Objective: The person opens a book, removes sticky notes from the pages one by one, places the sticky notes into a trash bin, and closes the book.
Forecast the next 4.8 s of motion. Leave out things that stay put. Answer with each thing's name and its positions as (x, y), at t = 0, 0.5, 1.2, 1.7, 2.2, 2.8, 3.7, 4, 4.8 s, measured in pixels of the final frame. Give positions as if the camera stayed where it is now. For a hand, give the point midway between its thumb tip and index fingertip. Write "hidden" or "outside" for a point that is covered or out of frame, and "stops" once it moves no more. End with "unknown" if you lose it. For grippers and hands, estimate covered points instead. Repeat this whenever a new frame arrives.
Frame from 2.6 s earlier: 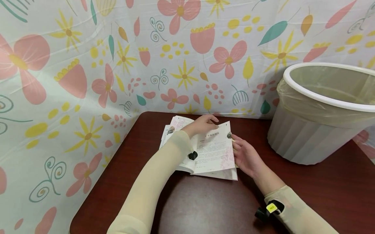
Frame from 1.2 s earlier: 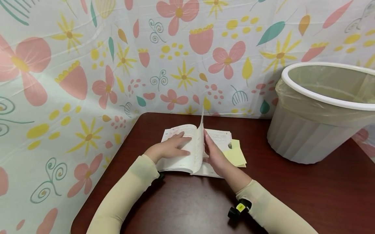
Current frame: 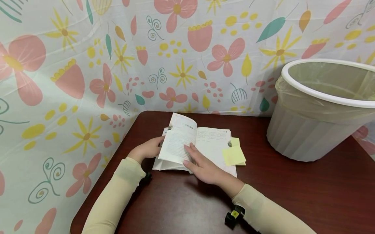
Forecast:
left hand: (177, 143) (172, 142) (174, 143) (182, 144) (192, 143) (195, 151) (201, 143) (202, 138) (217, 134)
right hand: (190, 154) (187, 162) (186, 168) (189, 168) (191, 168) (204, 159) (223, 155) stops

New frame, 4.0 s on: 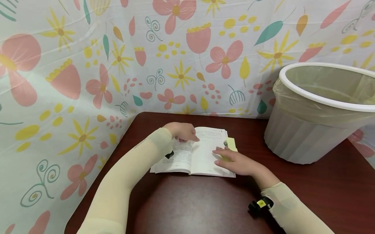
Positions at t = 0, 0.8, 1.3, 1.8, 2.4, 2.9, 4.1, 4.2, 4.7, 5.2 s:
left hand: (200, 140) (215, 136) (223, 138) (224, 141) stops
right hand: (220, 157) (219, 158) (220, 159) (229, 151) (236, 149) (238, 149) (236, 151) (236, 151) stops

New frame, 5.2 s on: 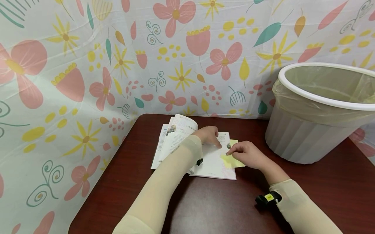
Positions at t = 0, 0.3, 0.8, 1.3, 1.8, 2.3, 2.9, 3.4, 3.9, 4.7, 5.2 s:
yellow sticky note: (233, 160) (233, 161) (233, 161) (233, 162) (234, 162) (234, 163) (234, 163) (238, 165) (245, 158) (252, 145) (278, 107)
right hand: (236, 154) (236, 155) (236, 156) (235, 158) (235, 159) (235, 161) (235, 161) (238, 154) (243, 146) (247, 132) (268, 92)

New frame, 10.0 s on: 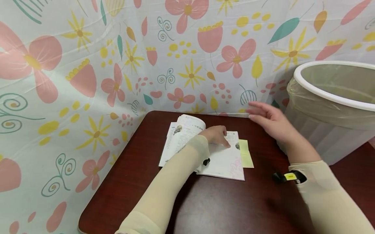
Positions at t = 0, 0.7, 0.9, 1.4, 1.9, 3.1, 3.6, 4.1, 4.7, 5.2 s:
left hand: (233, 141) (234, 141) (234, 141) (234, 141) (234, 130) (217, 136) (206, 142) (204, 144) (202, 145) (200, 145)
right hand: (254, 110) (237, 136) (238, 136) (241, 135) (247, 131) (248, 128) (247, 124) (248, 122) (246, 121) (236, 118)

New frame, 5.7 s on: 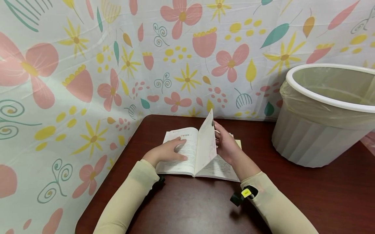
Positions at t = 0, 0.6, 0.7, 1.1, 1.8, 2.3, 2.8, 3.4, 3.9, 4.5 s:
left hand: (193, 149) (187, 149) (186, 149) (184, 149) (170, 148) (168, 147) (177, 141) (195, 142) (204, 144) (209, 144)
right hand: (220, 122) (210, 128) (208, 130) (200, 137) (194, 149) (193, 154) (193, 155) (197, 152) (206, 153) (217, 149)

